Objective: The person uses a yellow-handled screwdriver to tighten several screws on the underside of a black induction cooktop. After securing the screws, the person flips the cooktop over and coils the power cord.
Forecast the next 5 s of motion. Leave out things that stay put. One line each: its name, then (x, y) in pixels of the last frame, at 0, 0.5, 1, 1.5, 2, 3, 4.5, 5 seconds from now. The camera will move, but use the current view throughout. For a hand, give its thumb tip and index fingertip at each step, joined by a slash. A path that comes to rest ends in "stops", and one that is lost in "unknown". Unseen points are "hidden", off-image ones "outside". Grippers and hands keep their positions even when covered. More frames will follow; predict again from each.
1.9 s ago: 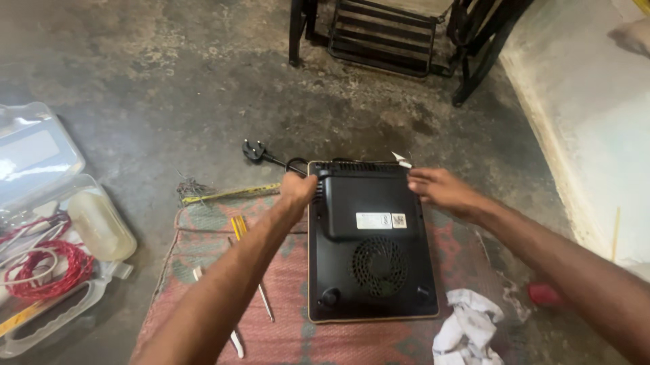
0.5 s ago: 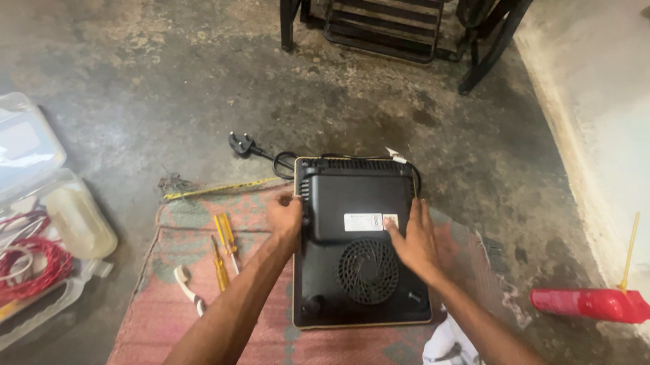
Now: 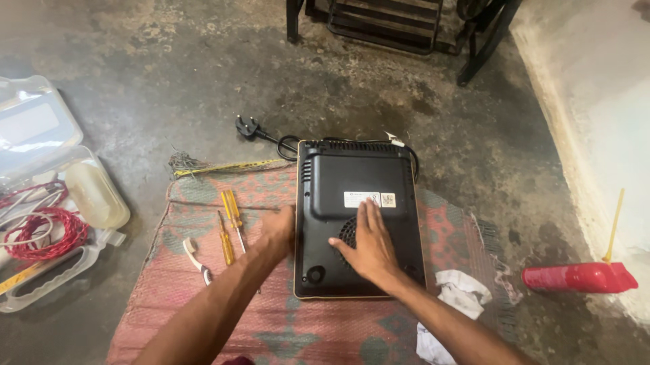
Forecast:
black induction cooktop: (359, 219) (370, 216) (395, 201) (425, 191) (460, 187) (425, 208) (341, 255) (341, 255)
black power cord with plug: (283, 146) (283, 146) (283, 146) (283, 146) (283, 146) (283, 146) (351, 129) (356, 131)
left hand: (289, 211)/(292, 221) (289, 192)/(312, 208) (330, 170)/(350, 186) (399, 138)/(415, 143) (432, 124)/(443, 133) (332, 193)/(339, 191) (331, 145)/(332, 143) (334, 149)/(335, 145)
right hand: (331, 240)/(366, 201) (311, 248)/(364, 195) (345, 219)/(404, 168) (404, 205)/(431, 154) (452, 176)/(476, 117) (495, 189)/(484, 159) (386, 152)/(386, 147) (361, 157)/(370, 149)

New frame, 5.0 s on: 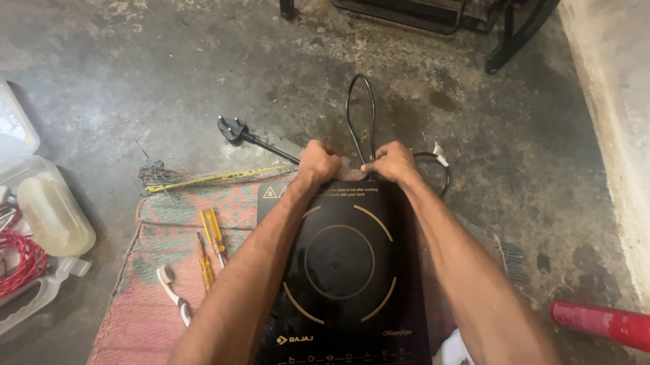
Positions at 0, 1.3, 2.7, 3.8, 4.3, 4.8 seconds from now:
black power cord with plug: (361, 137) (444, 164) (387, 120) (423, 159) (409, 176) (422, 189)
left hand: (335, 160)/(336, 156) (408, 150)/(393, 131) (363, 89)/(365, 80) (382, 148)/(381, 134) (404, 136)/(402, 120) (399, 170)/(360, 183)
right hand: (364, 169)/(375, 159) (431, 86)/(423, 80) (453, 100)/(458, 87) (459, 115)/(466, 101) (432, 121)/(424, 102) (559, 39)/(532, 102)

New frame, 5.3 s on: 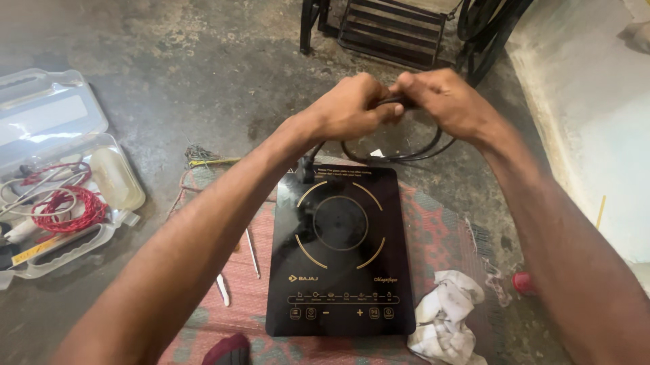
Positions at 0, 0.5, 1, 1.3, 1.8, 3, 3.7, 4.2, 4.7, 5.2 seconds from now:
black power cord with plug: (396, 130) (403, 104) (380, 81) (384, 93) (387, 77) (322, 65) (351, 175) (367, 107) (395, 88) (368, 154)
left hand: (396, 110)/(385, 120) (375, 78)/(373, 96) (333, 42)/(337, 65) (342, 63)/(342, 84) (350, 72)/(360, 93) (354, 79)/(330, 67) (382, 169)/(380, 165) (358, 72)/(358, 88) (392, 98)/(392, 86) (386, 141)/(371, 137)
right hand: (400, 87)/(387, 106) (447, 48)/(434, 69) (391, 125)/(353, 133) (381, 115)/(386, 107) (389, 114)/(386, 112) (362, 175)/(333, 150) (377, 141)/(378, 130) (396, 144)/(394, 125) (388, 158)/(377, 148) (382, 136)/(410, 113)

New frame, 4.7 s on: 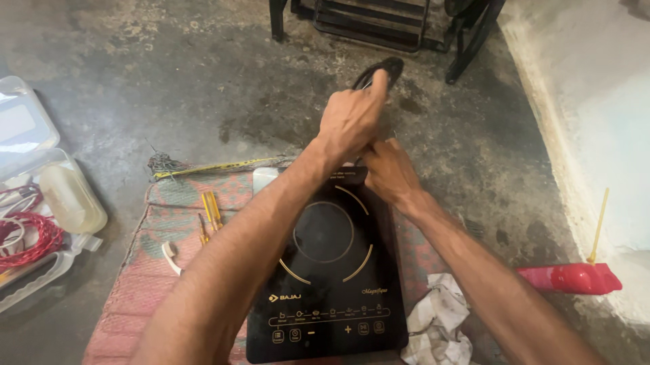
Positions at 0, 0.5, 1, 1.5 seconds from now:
black power cord with plug: (376, 83) (349, 158) (401, 132) (412, 164)
left hand: (373, 96)/(372, 82) (369, 142)/(353, 137) (394, 139)/(392, 128) (366, 117)/(364, 104)
right hand: (371, 162)/(358, 152) (364, 138)/(395, 111) (392, 142)/(391, 130) (422, 170)/(416, 170)

